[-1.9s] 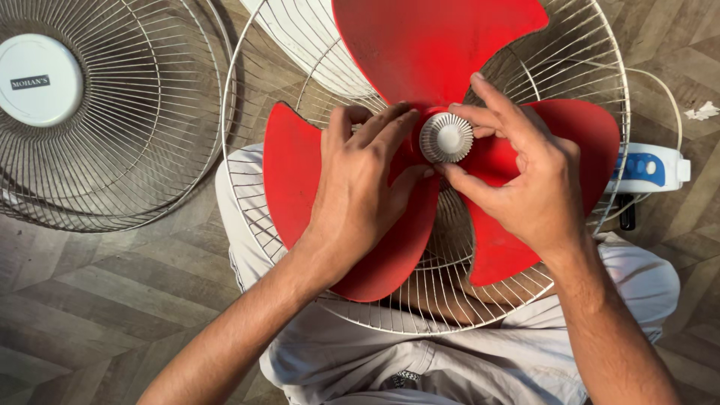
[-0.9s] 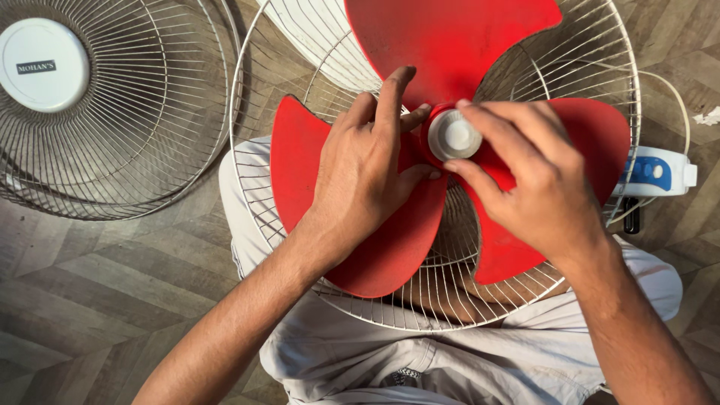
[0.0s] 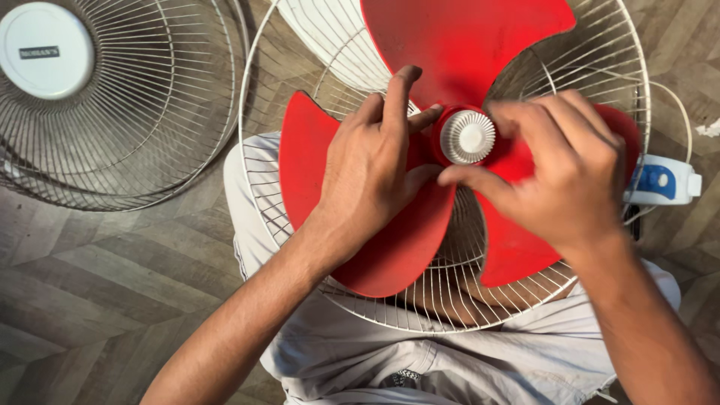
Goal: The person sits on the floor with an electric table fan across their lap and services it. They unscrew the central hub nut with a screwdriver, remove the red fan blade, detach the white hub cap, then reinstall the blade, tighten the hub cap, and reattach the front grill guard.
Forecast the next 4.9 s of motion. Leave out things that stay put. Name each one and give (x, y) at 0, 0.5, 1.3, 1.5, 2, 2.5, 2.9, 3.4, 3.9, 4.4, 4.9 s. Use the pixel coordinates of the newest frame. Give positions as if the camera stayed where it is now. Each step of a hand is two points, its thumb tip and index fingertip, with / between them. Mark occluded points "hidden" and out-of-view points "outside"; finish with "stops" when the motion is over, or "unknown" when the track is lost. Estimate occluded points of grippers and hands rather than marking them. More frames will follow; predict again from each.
right hand: (457, 174)/(498, 123) (443, 164)/(495, 114) (483, 172)/(464, 123) (474, 174)/(467, 121) (482, 177)/(462, 137) (461, 165)/(493, 117) (457, 168)/(514, 126) (468, 180)/(522, 135) (458, 172)/(495, 116) (460, 174)/(486, 116) (474, 174)/(512, 117)

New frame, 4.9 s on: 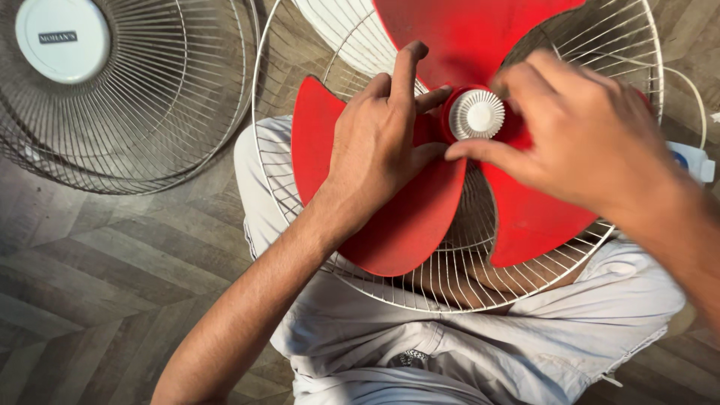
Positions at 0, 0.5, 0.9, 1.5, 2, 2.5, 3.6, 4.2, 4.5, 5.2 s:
right hand: (478, 158)/(518, 102) (479, 150)/(475, 110) (504, 160)/(501, 134) (503, 165)/(469, 140) (520, 134)/(484, 98) (551, 152)/(508, 130) (514, 140)/(467, 125) (524, 129)/(477, 93) (489, 159)/(468, 94) (490, 154)/(473, 107)

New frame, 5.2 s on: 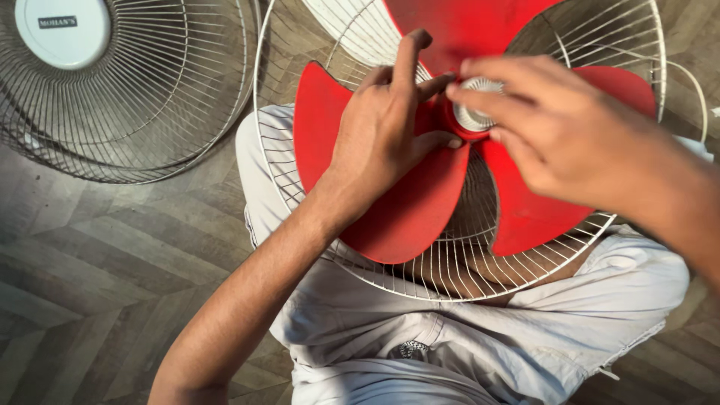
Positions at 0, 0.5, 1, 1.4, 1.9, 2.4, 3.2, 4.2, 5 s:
white ribbed hub cap: (479, 104) (476, 111) (476, 110) (465, 101) (463, 101) (464, 99) (464, 103) (467, 105) (466, 96)
red three-wing fan blade: (472, 109) (469, 112) (464, 110) (459, 107) (460, 108) (462, 105) (458, 106) (460, 106) (465, 103)
left hand: (452, 145)/(421, 39) (448, 141)/(414, 42) (446, 138)/(410, 45) (446, 138)/(405, 48) (446, 139)/(407, 47) (447, 136)/(406, 44) (445, 136)/(405, 44) (446, 138)/(406, 50) (447, 136)/(414, 46)
right hand: (489, 136)/(472, 90) (483, 137)/(469, 84) (485, 135)/(466, 92) (458, 119)/(488, 82) (451, 127)/(497, 82) (450, 131)/(504, 90) (462, 129)/(464, 88) (470, 131)/(463, 100) (447, 119)/(495, 86)

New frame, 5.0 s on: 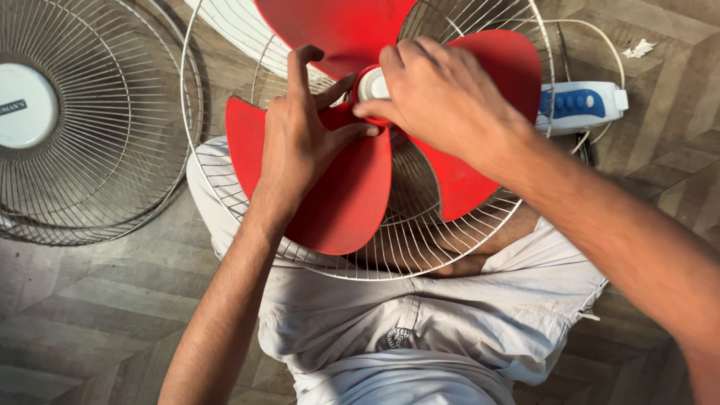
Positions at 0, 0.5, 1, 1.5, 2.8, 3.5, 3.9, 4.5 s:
white ribbed hub cap: (379, 88) (379, 89) (377, 88) (378, 89) (360, 96) (378, 81) (369, 80) (499, 117)
left hand: (374, 128)/(317, 52) (375, 128)/(317, 54) (374, 127)/(313, 56) (375, 129)/(310, 54) (373, 127)/(301, 44) (374, 125)/(305, 44) (374, 125)/(303, 51) (376, 124)/(308, 50)
right hand: (368, 112)/(404, 73) (363, 117)/(396, 74) (366, 115)/(397, 76) (363, 111)/(393, 71) (355, 141)/(382, 89) (364, 115)/(407, 63) (367, 101)/(367, 60) (560, 110)/(479, 94)

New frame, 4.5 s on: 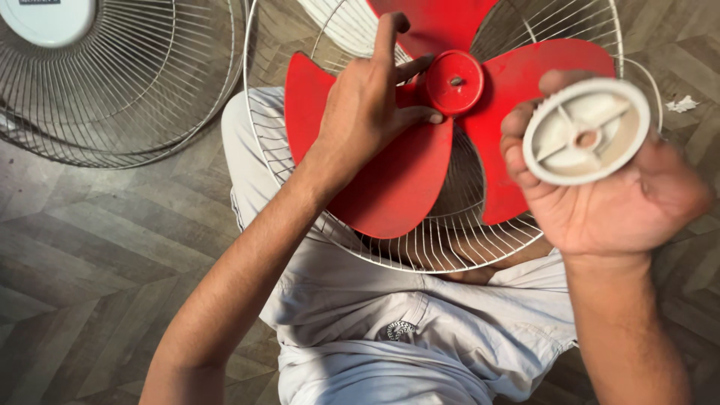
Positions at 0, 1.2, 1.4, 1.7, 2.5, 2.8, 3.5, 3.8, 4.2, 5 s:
white ribbed hub cap: (586, 132) (662, 172) (601, 164) (536, 142) (496, 140) (480, 159) (468, 67) (456, 65) (461, 63) (447, 74)
left hand: (438, 115)/(400, 21) (437, 117)/(400, 21) (437, 118)/(398, 19) (438, 116)/(395, 10) (432, 107)/(398, 41) (434, 106)/(404, 43) (434, 108)/(396, 39) (436, 109)/(395, 36) (434, 110)/(393, 33) (435, 112)/(392, 26)
right hand: (656, 137)/(572, 105) (706, 192)/(635, 157) (663, 164)/(585, 146) (571, 102)/(506, 94) (503, 102)/(464, 68) (483, 122)/(458, 73) (461, 80)/(476, 38) (441, 92)/(469, 50) (444, 90)/(470, 46) (446, 97)/(447, 61)

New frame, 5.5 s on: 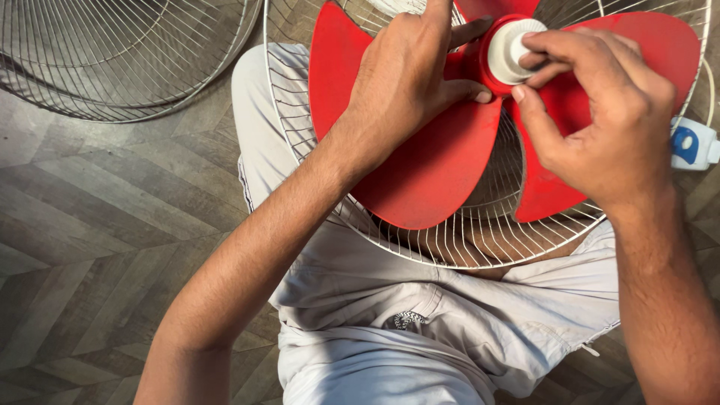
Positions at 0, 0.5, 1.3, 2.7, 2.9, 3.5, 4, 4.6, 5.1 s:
white ribbed hub cap: (518, 51) (523, 46) (525, 48) (523, 48) (520, 55) (527, 48) (679, 34) (547, 86) (536, 71)
red three-wing fan blade: (513, 55) (516, 53) (517, 53) (516, 53) (516, 55) (520, 54) (518, 58) (517, 59) (499, 63)
left hand: (486, 94)/outside (487, 96)/(463, 4) (487, 95)/outside (486, 92)/outside (482, 91)/(462, 7) (488, 95)/(468, 7) (488, 95)/outside (403, 87)/outside (334, 65)/outside
right hand: (543, 89)/(547, 60) (524, 79)/(554, 28) (522, 61)/(548, 25) (525, 73)/(548, 31) (508, 88)/(517, 50) (514, 87)/(552, 42) (592, 69)/(611, 31) (514, 82)/(523, 58) (522, 65)/(527, 62)

